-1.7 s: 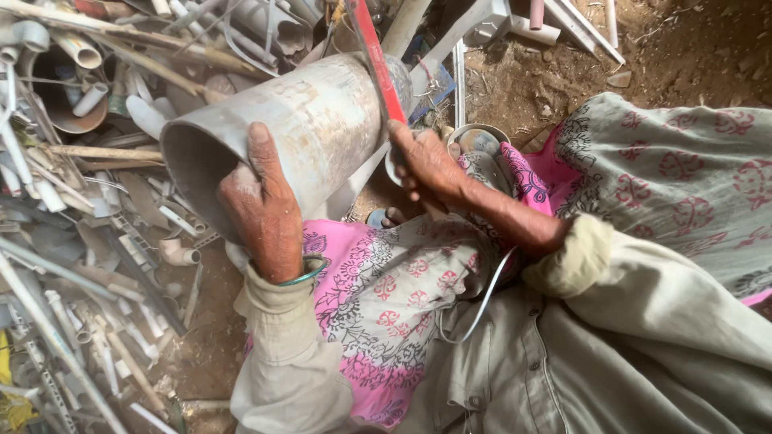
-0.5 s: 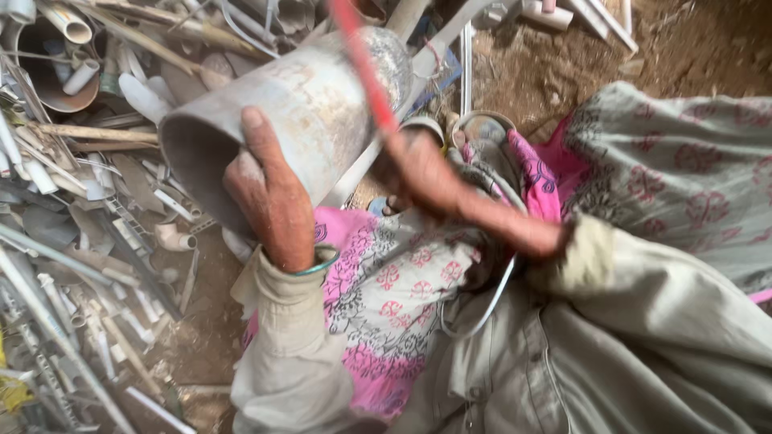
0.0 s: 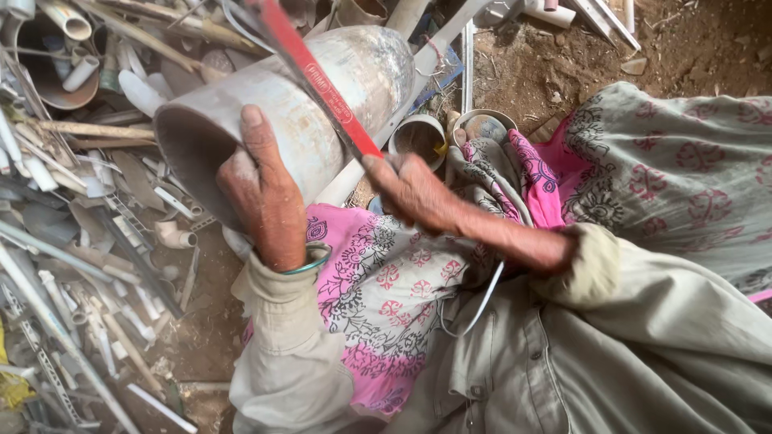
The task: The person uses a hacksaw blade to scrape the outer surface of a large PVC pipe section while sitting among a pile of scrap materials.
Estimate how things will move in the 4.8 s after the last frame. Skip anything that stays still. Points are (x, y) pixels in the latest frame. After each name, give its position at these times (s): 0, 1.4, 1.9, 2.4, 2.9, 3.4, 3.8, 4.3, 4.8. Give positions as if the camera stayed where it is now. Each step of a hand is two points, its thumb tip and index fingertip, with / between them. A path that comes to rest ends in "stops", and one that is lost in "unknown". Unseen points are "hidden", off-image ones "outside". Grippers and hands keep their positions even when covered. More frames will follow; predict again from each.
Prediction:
large grey PVC pipe section: (287, 117) (302, 121) (298, 115) (301, 119) (295, 124) (277, 130) (274, 130) (310, 121) (318, 119)
red hacksaw blade with blue handle: (321, 84) (369, 54) (328, 57) (365, 47) (338, 68) (319, 88) (307, 96) (451, 54) (342, 108)
left hand: (253, 118)/(285, 137) (303, 137)/(306, 154) (303, 129)/(309, 156) (308, 118)/(314, 164) (297, 111)/(308, 152) (198, 126)/(216, 103) (222, 115)/(253, 122) (208, 120)/(236, 105) (209, 117)/(240, 110)
right hand: (377, 163)/(390, 196) (395, 109)/(412, 165) (368, 133)/(391, 186) (383, 98)/(401, 152) (373, 137)/(392, 187) (360, 157)/(367, 179) (355, 162)/(354, 172) (448, 118)/(452, 115) (397, 175)/(415, 152)

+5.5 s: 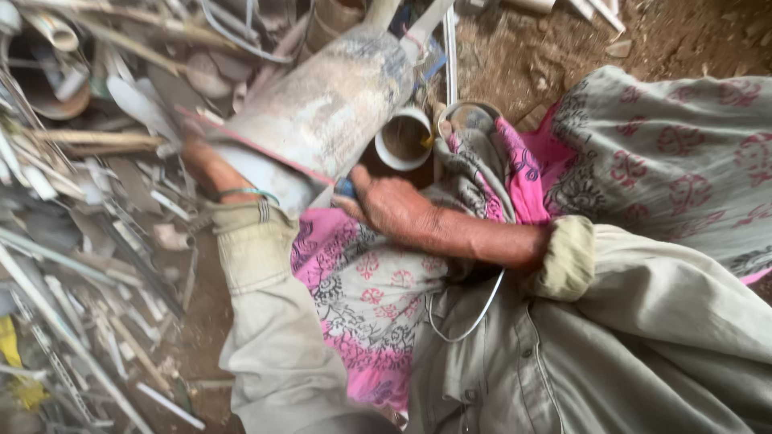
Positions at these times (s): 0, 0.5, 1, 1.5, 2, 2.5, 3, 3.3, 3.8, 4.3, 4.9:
large grey PVC pipe section: (311, 118) (310, 114) (312, 114) (310, 110) (314, 106) (314, 113) (312, 118) (304, 118) (296, 108) (312, 111) (318, 106)
red hacksaw blade with blue handle: (273, 156) (312, 112) (345, 65) (260, 127) (324, 72) (279, 103) (288, 134) (307, 119) (295, 114) (353, 76) (306, 95)
left hand: (189, 134)/(201, 123) (180, 134)/(190, 126) (209, 113)/(236, 128) (197, 114)/(202, 110) (212, 123)/(216, 120) (200, 124)/(210, 117) (199, 125)/(207, 116) (185, 121)/(225, 123) (181, 118)/(187, 102) (211, 101)/(239, 121) (248, 108)/(237, 97)
right hand: (354, 192)/(365, 161) (377, 165)/(364, 132) (376, 118)/(397, 112) (336, 183)/(361, 168) (368, 111)/(388, 105) (339, 155)/(361, 144) (362, 171)/(380, 149) (368, 154)/(383, 143) (361, 156)/(382, 139) (382, 122)/(403, 113) (367, 157)/(388, 143)

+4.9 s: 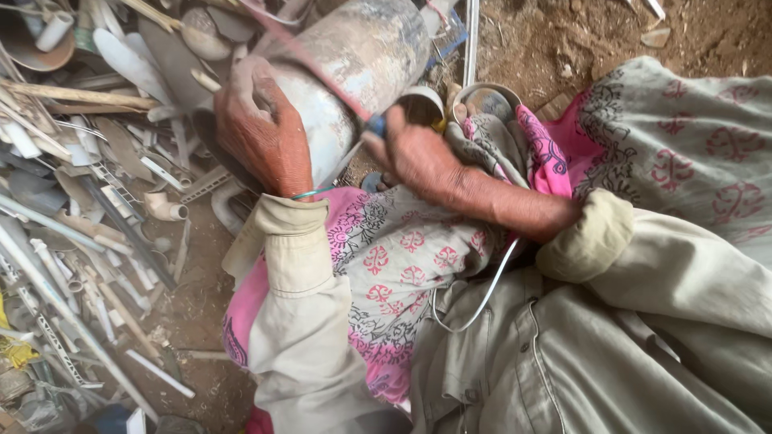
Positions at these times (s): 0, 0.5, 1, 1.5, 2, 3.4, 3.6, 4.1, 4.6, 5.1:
large grey PVC pipe section: (328, 82) (326, 90) (332, 90) (325, 78) (321, 80) (281, 84) (278, 80) (287, 77) (317, 104) (307, 109)
red hacksaw blade with blue handle: (314, 68) (340, 73) (395, 38) (288, 97) (269, 99) (395, 55) (393, 49) (425, 52) (425, 46) (292, 121)
left hand: (251, 79)/(239, 66) (259, 69)/(259, 63) (248, 68)/(231, 55) (205, 80)/(163, 67) (200, 100)/(165, 114) (214, 144)/(194, 168) (221, 150)/(228, 169) (262, 112)/(259, 115) (190, 83)/(201, 77) (197, 106)/(201, 101)
right hand: (377, 140)/(399, 127) (384, 127)/(407, 121) (385, 111)/(411, 94) (348, 166)/(374, 153) (349, 171)/(370, 156) (398, 96)/(418, 100) (401, 97)/(421, 103) (427, 106)/(432, 118) (431, 112)/(442, 119) (357, 173)/(375, 155)

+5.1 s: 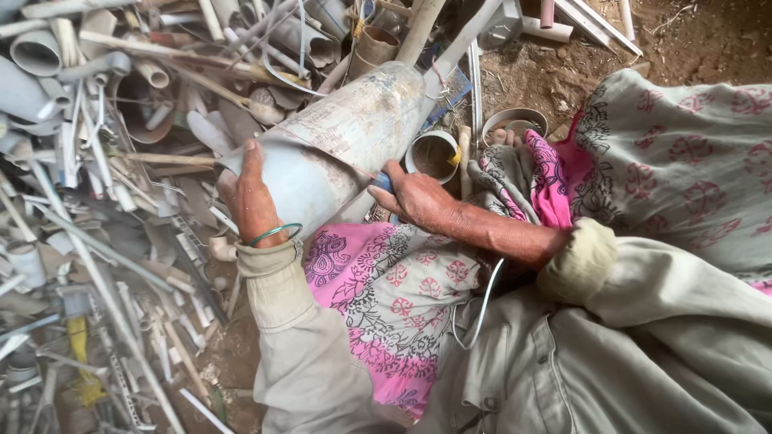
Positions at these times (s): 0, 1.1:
large grey PVC pipe section: (333, 145) (341, 125)
red hacksaw blade with blue handle: (321, 154) (276, 146)
left hand: (248, 145)/(252, 144) (229, 152)/(248, 153)
right hand: (374, 195)/(391, 180) (355, 193)/(378, 176)

